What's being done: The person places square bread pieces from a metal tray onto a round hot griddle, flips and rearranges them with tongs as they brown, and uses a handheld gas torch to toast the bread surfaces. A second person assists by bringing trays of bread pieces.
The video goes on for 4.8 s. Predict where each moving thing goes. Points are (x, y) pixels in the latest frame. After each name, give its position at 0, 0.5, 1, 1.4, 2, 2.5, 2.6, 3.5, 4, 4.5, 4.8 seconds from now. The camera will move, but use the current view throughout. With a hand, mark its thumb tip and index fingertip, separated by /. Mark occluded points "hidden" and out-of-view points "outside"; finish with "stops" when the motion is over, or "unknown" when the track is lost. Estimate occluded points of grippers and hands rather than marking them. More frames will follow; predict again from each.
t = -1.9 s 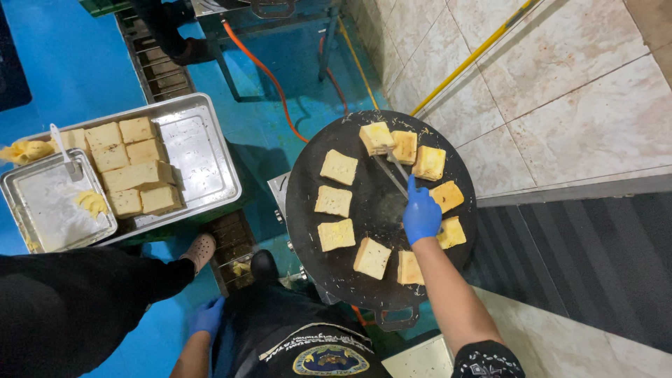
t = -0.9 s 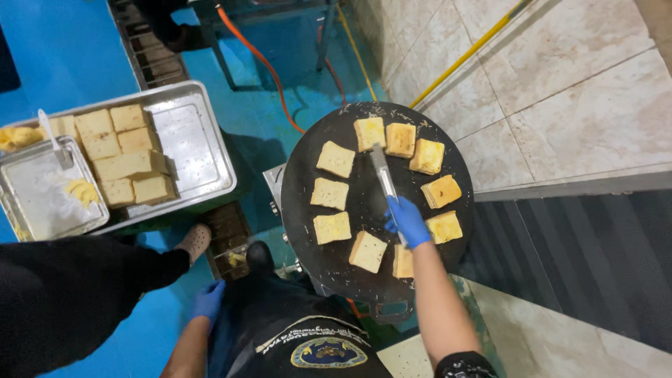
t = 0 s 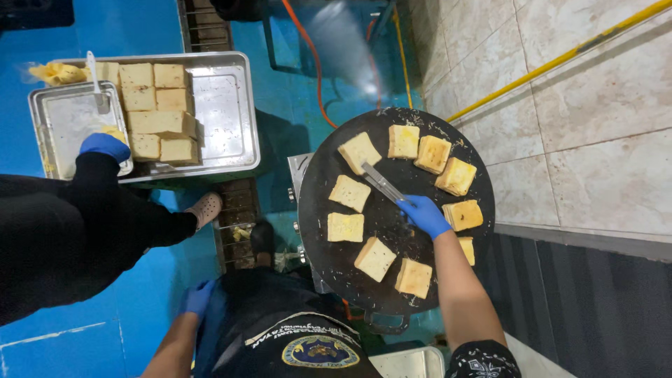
metal tongs: (393, 192) (392, 210) (405, 195) (390, 158) (396, 214) (385, 213) (384, 212) (400, 233) (365, 181) (366, 203) (349, 300)
square bread piece: (350, 192) (350, 192) (350, 192) (350, 192) (350, 192) (339, 185) (338, 185) (354, 173) (349, 179) (351, 189) (351, 189)
left hand: (218, 269)/(215, 268) (227, 260)/(223, 260) (227, 262)/(222, 261) (221, 264)/(215, 263) (217, 273)/(209, 271) (237, 259)/(236, 255) (230, 266)/(227, 264) (232, 260)/(230, 258) (239, 252)/(236, 251) (254, 244)/(254, 241) (291, 224)/(294, 219)
right hand: (397, 201)/(394, 203) (402, 205)/(377, 214) (402, 210)/(410, 201) (391, 171)/(395, 166) (400, 226)/(403, 224) (391, 221)/(388, 219) (391, 220)/(388, 217) (410, 232)/(397, 237) (369, 198)/(377, 182) (366, 226)/(377, 217) (349, 317)/(341, 319)

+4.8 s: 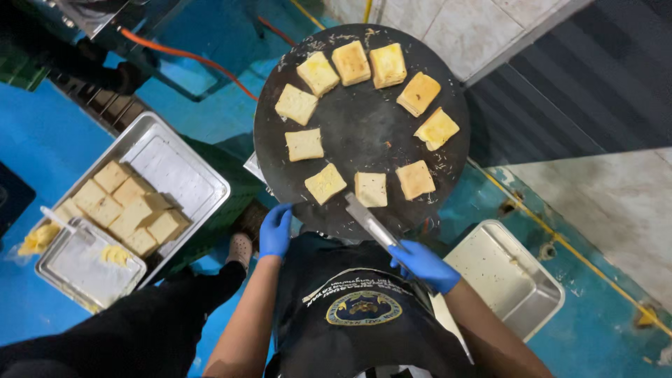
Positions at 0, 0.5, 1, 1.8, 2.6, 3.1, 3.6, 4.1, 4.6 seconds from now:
metal tongs: (382, 235) (358, 230) (349, 231) (378, 241) (399, 233) (399, 232) (392, 259) (395, 238) (422, 251)
left hand: (289, 213)/(289, 207) (316, 190)/(319, 173) (296, 180)/(297, 170) (326, 199)/(330, 187) (362, 200)/(367, 201) (364, 204)/(368, 201) (383, 235)/(372, 203) (375, 227)/(356, 197) (385, 219)/(385, 189)
right hand: (390, 248)/(388, 254) (359, 248)/(356, 252) (343, 260)/(353, 244) (376, 268)/(380, 254) (401, 255)/(405, 245) (408, 254)/(407, 246) (404, 263)/(395, 269) (402, 261)/(409, 247) (434, 277)/(438, 264)

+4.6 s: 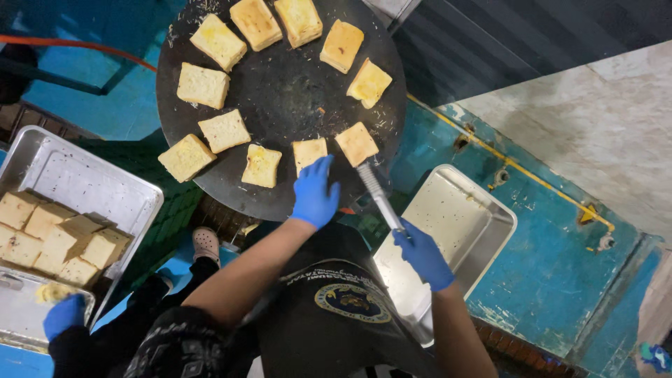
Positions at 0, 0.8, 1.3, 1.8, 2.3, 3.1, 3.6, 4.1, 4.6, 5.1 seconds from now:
metal tongs: (384, 207) (386, 184) (365, 211) (348, 202) (360, 307) (387, 225) stops
gas torch with yellow head: hidden hidden hidden outside outside outside outside (396, 343) (401, 342) (373, 282)
square bread piece: (356, 144) (356, 143) (344, 133) stops
left hand: (336, 187)/(329, 157) (325, 144)/(330, 123) (325, 164)/(335, 143) (324, 153)/(333, 124) (332, 269)/(336, 267) (353, 324)/(358, 322) outside outside/(407, 350) (381, 370)/(418, 336) (357, 306)/(386, 252)
right hand: (395, 234)/(398, 220) (416, 209)/(408, 179) (365, 245)/(383, 224) (342, 241)/(360, 231) (355, 354)/(367, 346) outside outside (416, 357)/(420, 338) (411, 359)/(437, 350) (385, 306)/(421, 293)

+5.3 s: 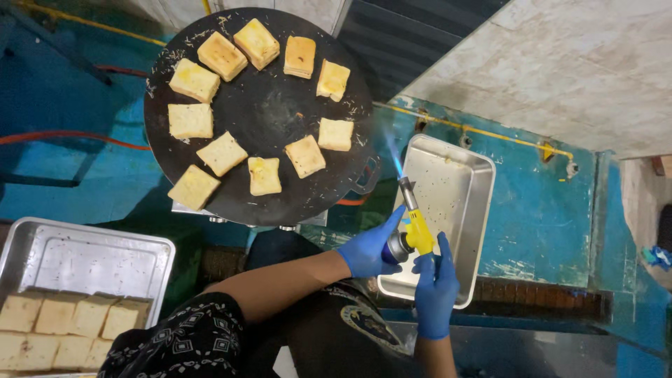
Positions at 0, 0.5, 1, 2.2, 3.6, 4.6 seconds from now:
gas torch with yellow head: (402, 244) (399, 224) (380, 204) (364, 213) (359, 235) (369, 190)
left hand: (400, 272)/(402, 205) (398, 252)/(390, 180) (360, 207)/(361, 198) (245, 242)/(239, 243) (234, 242)/(226, 245) (238, 248)/(231, 249)
right hand: (427, 259)/(442, 236) (416, 245)/(434, 219) (361, 235)/(376, 198) (350, 239)/(369, 200) (349, 258)/(370, 224) (357, 215)/(376, 179)

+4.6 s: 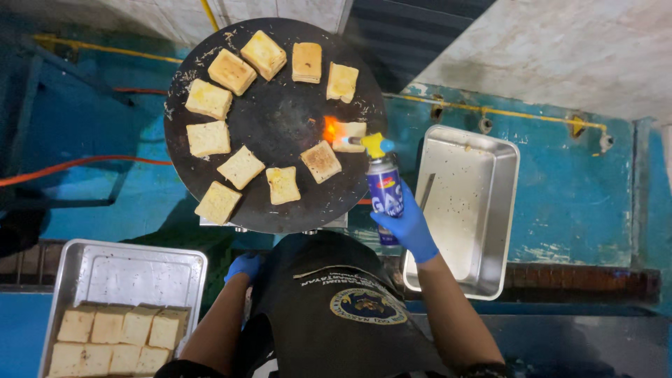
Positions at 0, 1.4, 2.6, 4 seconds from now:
gas torch with yellow head: (384, 189) (407, 205) (409, 127) (402, 116)
left hand: (264, 252)/(257, 252) (265, 245)/(257, 246) (276, 269)/(272, 274) (267, 275)/(263, 278)
right hand: (374, 215)/(390, 178) (394, 227)/(412, 197) (404, 149)/(409, 124) (400, 139)/(402, 109)

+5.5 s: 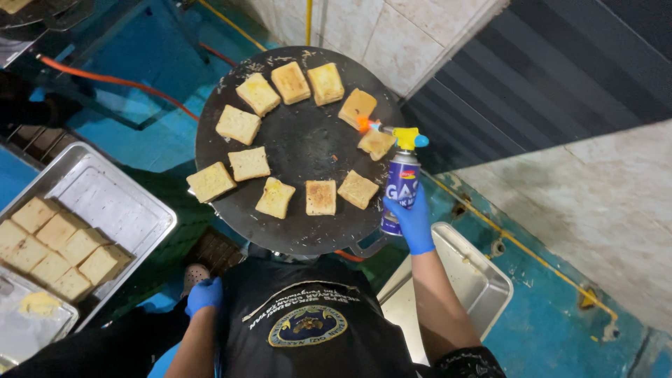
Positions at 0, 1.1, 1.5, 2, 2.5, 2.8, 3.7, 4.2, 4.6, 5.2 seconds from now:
gas torch with yellow head: (401, 183) (394, 164) (406, 155) (411, 158) (404, 173) (407, 152) (382, 140) (374, 133) (366, 146) (354, 139)
left hand: (220, 274)/(215, 277) (211, 291)/(209, 289) (216, 281)/(209, 285) (213, 284)/(207, 283) (215, 282)/(206, 280) (213, 286)/(206, 284) (215, 317)/(205, 319) (218, 293)/(207, 294) (213, 312)/(203, 313) (214, 313)/(204, 315)
right hand: (387, 200)/(405, 178) (383, 183)/(399, 157) (392, 176)/(410, 152) (397, 177)/(414, 156) (395, 189)/(405, 170) (395, 169)/(409, 148) (371, 161)/(386, 128) (364, 158)/(378, 123) (356, 169)/(373, 130) (346, 165)/(357, 130)

